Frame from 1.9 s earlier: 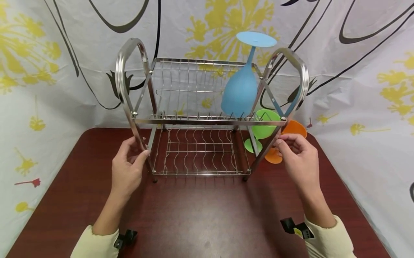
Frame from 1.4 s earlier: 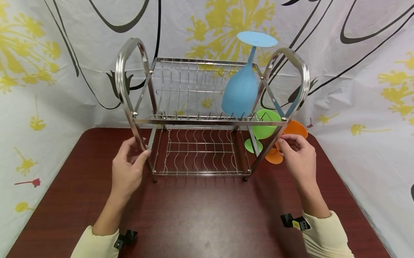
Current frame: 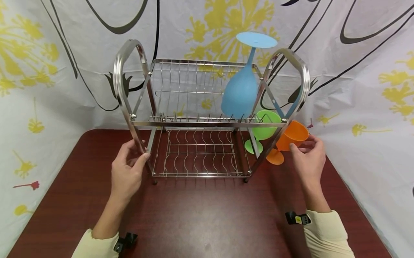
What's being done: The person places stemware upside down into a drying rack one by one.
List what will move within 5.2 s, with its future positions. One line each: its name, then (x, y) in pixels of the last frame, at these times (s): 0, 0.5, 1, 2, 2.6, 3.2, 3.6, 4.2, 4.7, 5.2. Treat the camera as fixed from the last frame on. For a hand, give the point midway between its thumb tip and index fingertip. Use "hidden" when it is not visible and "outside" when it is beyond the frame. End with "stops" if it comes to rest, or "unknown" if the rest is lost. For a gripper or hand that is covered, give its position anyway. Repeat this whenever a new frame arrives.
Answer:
orange plastic goblet: (290, 136) (290, 136) (290, 136) (295, 139) (297, 140) (299, 144) (299, 145) (297, 151) (286, 156) (265, 158)
right hand: (305, 139) (301, 137) (300, 135) (305, 137) (307, 140) (311, 143) (312, 146) (311, 151) (299, 154) (276, 156)

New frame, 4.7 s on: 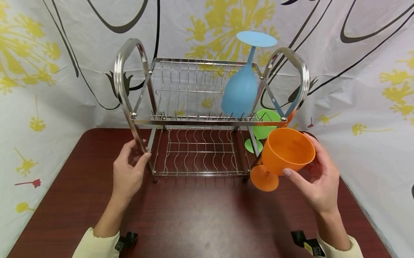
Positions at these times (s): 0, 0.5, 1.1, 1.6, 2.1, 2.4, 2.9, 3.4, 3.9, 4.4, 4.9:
orange plastic goblet: (284, 154) (263, 156) (246, 157) (244, 155) (239, 161) (231, 168) (224, 167) (220, 166) (217, 165) (213, 166) (209, 166)
left hand: (151, 147) (151, 147) (149, 147) (145, 148) (137, 148) (146, 151) (171, 154) (182, 156) (193, 160) (202, 164) (204, 168)
right hand: (298, 153) (276, 155) (257, 156) (255, 154) (252, 162) (246, 171) (237, 177) (232, 177) (228, 179) (225, 182) (218, 187)

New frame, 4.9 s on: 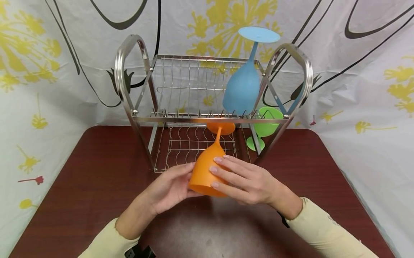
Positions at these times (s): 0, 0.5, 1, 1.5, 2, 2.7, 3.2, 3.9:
orange plastic goblet: (210, 164) (210, 166) (212, 172) (212, 175) (212, 175) (213, 174) (216, 174) (225, 158)
left hand: (205, 166) (210, 172) (208, 176) (209, 179) (209, 178) (209, 176) (205, 179) (181, 163)
right hand: (219, 185) (219, 186) (224, 183) (226, 180) (227, 178) (222, 177) (226, 178) (237, 167)

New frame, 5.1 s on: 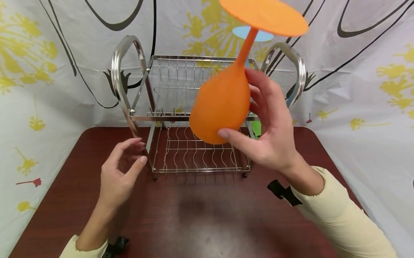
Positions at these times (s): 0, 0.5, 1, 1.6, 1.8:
orange plastic goblet: (225, 95) (220, 81) (210, 72) (201, 71) (201, 74)
left hand: (146, 148) (139, 142) (143, 136) stops
right hand: (238, 101) (230, 83) (216, 69) (205, 68) (205, 72)

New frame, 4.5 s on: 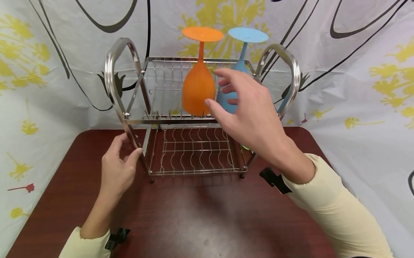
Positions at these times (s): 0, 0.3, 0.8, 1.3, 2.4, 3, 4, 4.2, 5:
right hand: (216, 86) (224, 92) (232, 101) (237, 110) (255, 127) (260, 134) (273, 138) (275, 139) (276, 135)

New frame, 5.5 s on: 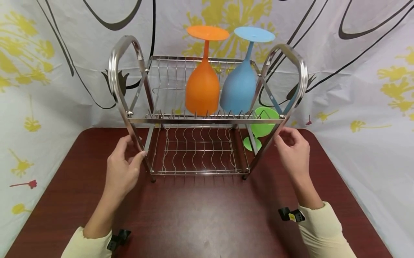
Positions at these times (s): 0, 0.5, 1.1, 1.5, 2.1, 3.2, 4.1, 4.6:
green plastic goblet: (262, 124) (262, 124) (262, 124) (262, 124) (263, 123) (267, 125) (276, 130) (282, 136)
right hand: (281, 132) (278, 127) (275, 125) (272, 122) (272, 120) (279, 123) (286, 129) (292, 136)

